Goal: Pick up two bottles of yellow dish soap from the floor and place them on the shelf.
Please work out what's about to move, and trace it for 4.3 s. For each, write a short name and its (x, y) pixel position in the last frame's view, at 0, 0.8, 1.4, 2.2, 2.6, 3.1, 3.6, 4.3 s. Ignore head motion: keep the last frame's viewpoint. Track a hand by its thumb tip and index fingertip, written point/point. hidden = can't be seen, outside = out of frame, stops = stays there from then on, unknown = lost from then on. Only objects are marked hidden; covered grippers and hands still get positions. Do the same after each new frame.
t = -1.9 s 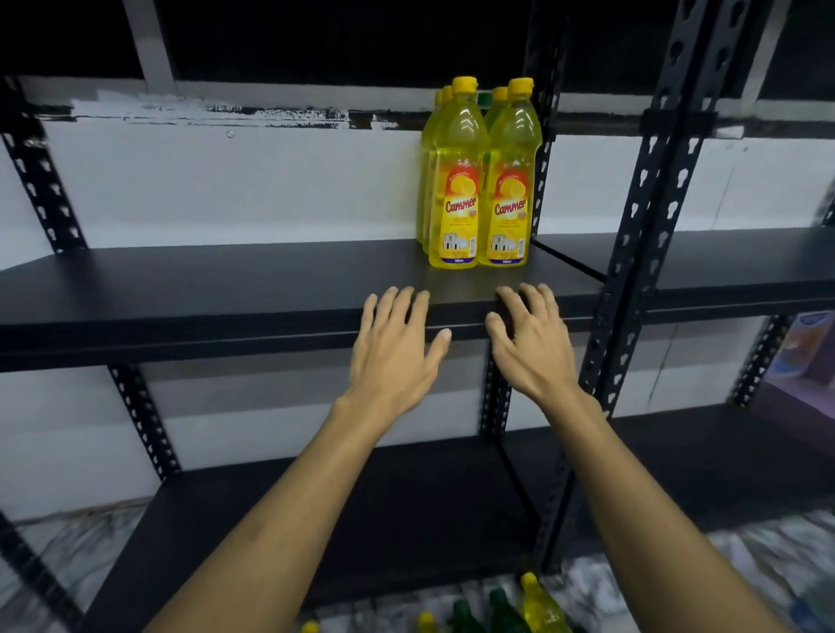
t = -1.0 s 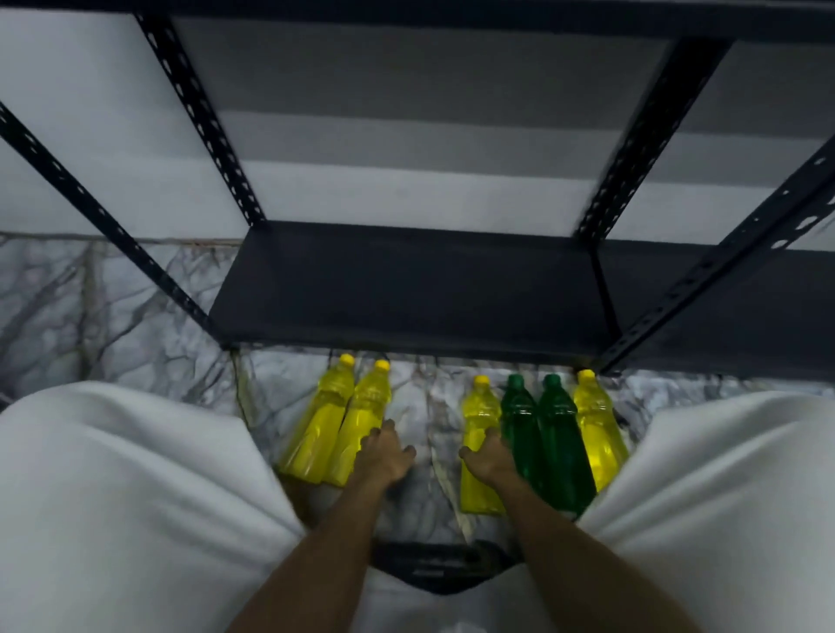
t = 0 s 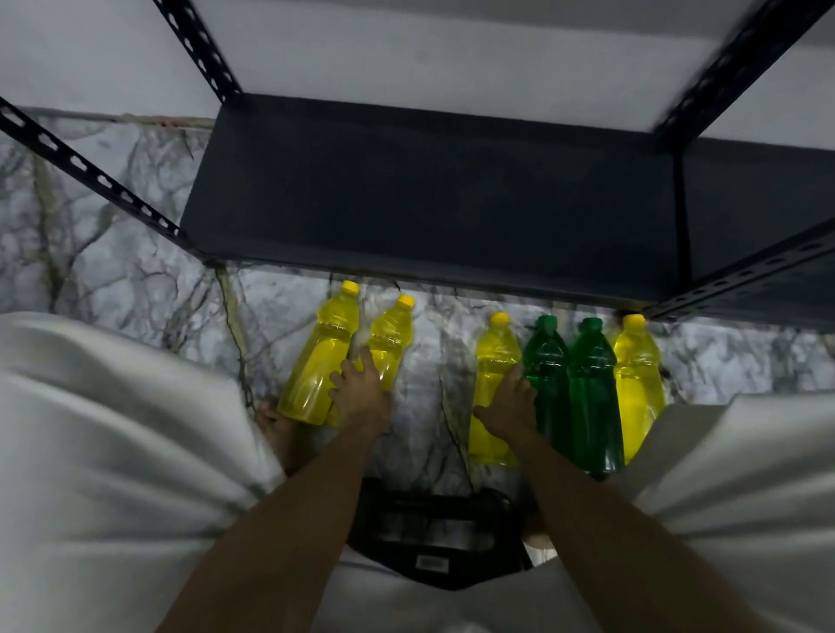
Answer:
yellow dish soap bottle: (380, 359) (430, 392) (427, 395) (423, 395) (423, 395) (422, 372) (459, 310) hidden
yellow dish soap bottle: (494, 389) (470, 402) (471, 403) (467, 400) (469, 400) (471, 388) (581, 317) hidden
left hand: (387, 400)/(362, 355) (444, 402)/(408, 394) (420, 397)/(406, 396) (424, 398)/(417, 392) (444, 396)/(416, 398) (448, 384)/(428, 366) (516, 277)/(471, 259) unknown
right hand: (472, 406)/(523, 365) (449, 426)/(494, 382) (443, 417)/(490, 379) (444, 397)/(460, 390) (453, 384)/(467, 395) (466, 361)/(458, 375) (591, 274)/(563, 284) unknown

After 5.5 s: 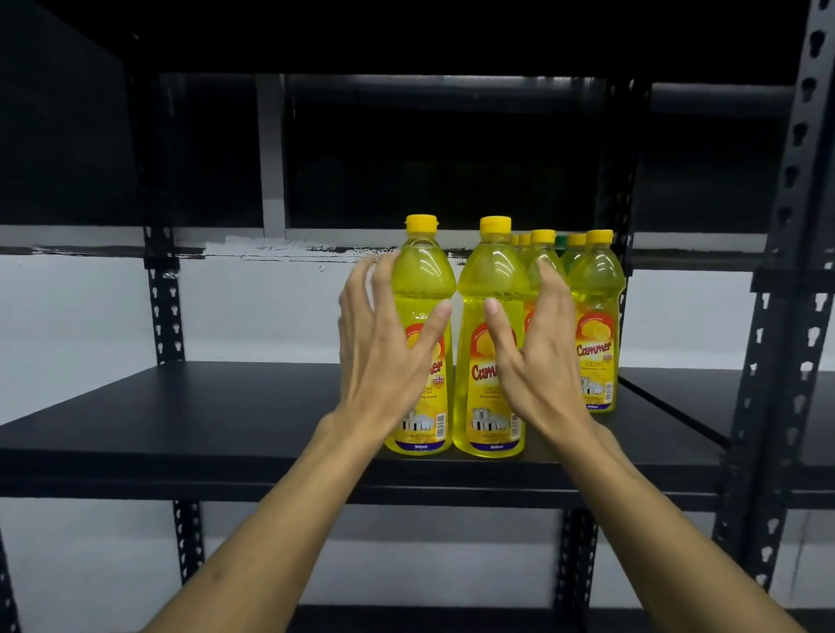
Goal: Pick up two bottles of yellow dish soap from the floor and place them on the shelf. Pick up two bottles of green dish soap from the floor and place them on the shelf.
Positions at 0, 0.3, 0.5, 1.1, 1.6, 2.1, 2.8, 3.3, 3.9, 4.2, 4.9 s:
yellow dish soap bottle: (420, 337) (420, 338) (421, 331) (418, 309) (424, 301) (427, 294) (421, 306) (421, 306) (421, 306) hidden hidden
yellow dish soap bottle: (493, 338) (491, 340) (487, 333) (470, 309) (471, 302) (472, 296) (464, 306) (464, 306) (464, 306) hidden hidden
left hand: (443, 298)/(393, 249) (440, 288)/(428, 240) (438, 287)/(430, 243) (431, 284)/(424, 252) (429, 282)/(423, 252) (439, 281)/(426, 254) (420, 368)/(427, 318) (413, 402)/(406, 401) (468, 614)/(445, 546) outside outside
right hand: (493, 299)/(541, 253) (474, 288)/(502, 242) (469, 291)/(495, 247) (452, 284)/(473, 253) (450, 282)/(469, 253) (450, 282)/(466, 255) (449, 356)/(460, 312) (445, 410)/(459, 406) outside/(531, 576) outside outside

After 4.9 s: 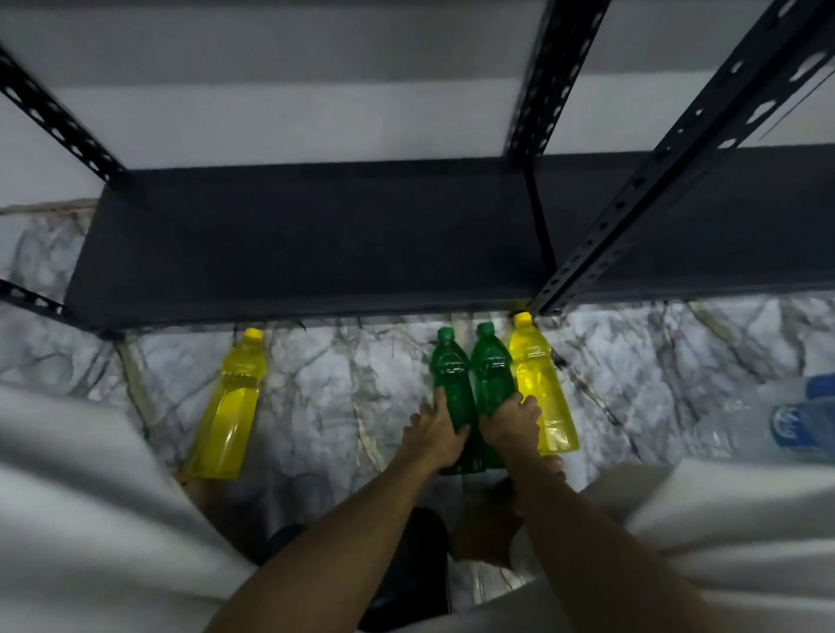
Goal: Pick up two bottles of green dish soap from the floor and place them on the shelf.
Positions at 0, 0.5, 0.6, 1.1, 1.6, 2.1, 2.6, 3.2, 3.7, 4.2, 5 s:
green dish soap bottle: (454, 398) (444, 398) (429, 402) (351, 438) (350, 439) (351, 434) (348, 438) (346, 437) (343, 439) (342, 436) (157, 325)
green dish soap bottle: (494, 392) (481, 386) (466, 390) (382, 434) (378, 436) (380, 433) (378, 434) (376, 433) (373, 431) (375, 426) outside
left hand: (470, 426)/(439, 384) (456, 438)/(428, 387) (438, 444)/(414, 391) (373, 467)/(338, 436) (366, 462)/(330, 449) (356, 447)/(339, 442) (344, 428)/(339, 439) (350, 433)/(337, 438) (355, 433)/(335, 437) (357, 419)/(342, 434) (260, 286)/(256, 280)
right hand: (484, 416)/(518, 401) (469, 407)/(511, 388) (456, 408)/(495, 388) (378, 453)/(413, 425) (375, 456)/(412, 428) (367, 454)/(410, 432) (355, 448)/(417, 432) (371, 454)/(403, 440) (387, 440)/(388, 446) (375, 420)/(387, 430) (331, 266)/(367, 275)

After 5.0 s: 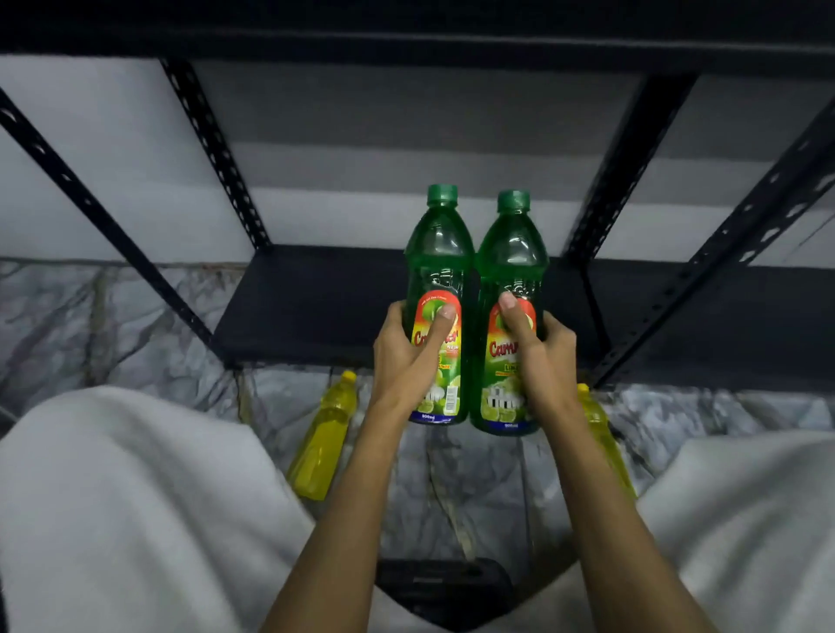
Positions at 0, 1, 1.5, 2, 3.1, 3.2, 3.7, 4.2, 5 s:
green dish soap bottle: (438, 307) hidden outside outside outside outside outside outside outside
green dish soap bottle: (509, 315) hidden outside outside outside outside outside outside outside
left hand: (451, 307)/(434, 308) outside outside outside outside outside outside outside outside
right hand: (504, 296)/(503, 313) outside outside outside outside outside outside outside outside

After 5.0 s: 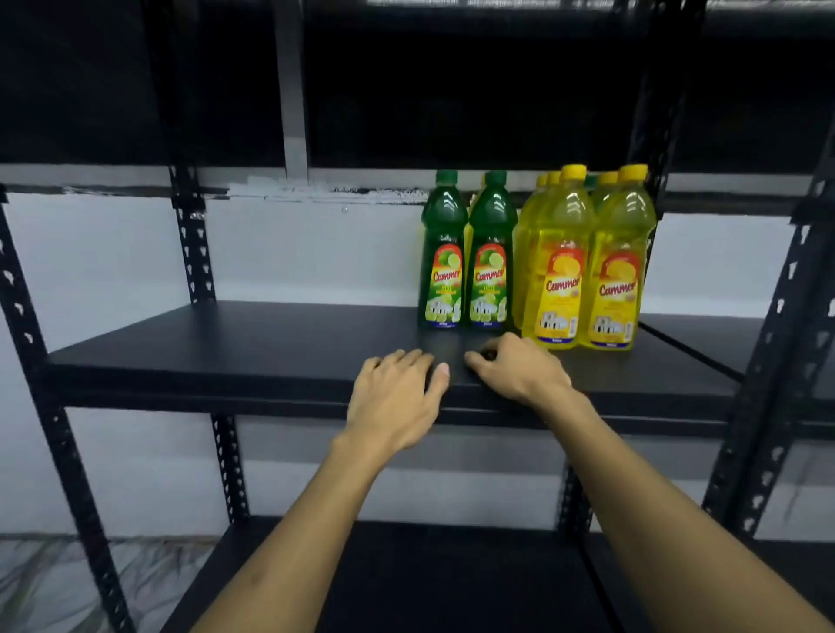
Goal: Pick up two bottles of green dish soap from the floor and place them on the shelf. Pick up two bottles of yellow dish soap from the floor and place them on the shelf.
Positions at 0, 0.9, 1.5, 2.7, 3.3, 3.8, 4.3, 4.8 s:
left hand: (444, 366)/(430, 364) outside outside outside outside outside outside outside
right hand: (468, 354)/(480, 363) outside outside outside outside outside outside outside

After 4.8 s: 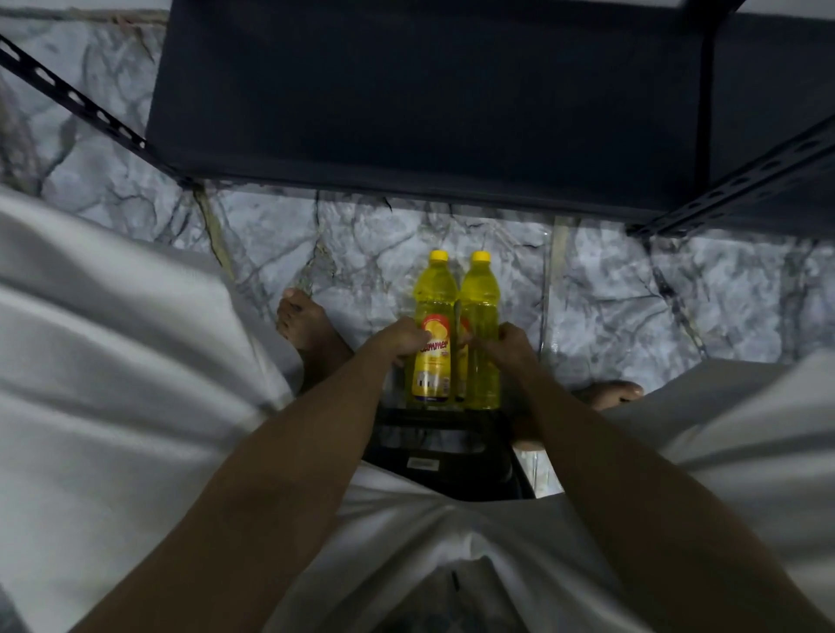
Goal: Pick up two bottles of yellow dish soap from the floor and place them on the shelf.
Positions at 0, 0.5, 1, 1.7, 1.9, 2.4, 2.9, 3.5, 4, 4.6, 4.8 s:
yellow dish soap bottle: (434, 329) (434, 326) (448, 302) hidden hidden hidden hidden hidden hidden hidden hidden
yellow dish soap bottle: (479, 332) (480, 329) (505, 298) hidden hidden hidden hidden hidden hidden hidden hidden
left hand: (430, 333)/(419, 337) (459, 338)/(430, 333) (468, 322)/(455, 306) unknown
right hand: (463, 335)/(486, 335) (465, 320)/(489, 324) (492, 274)/(492, 290) unknown

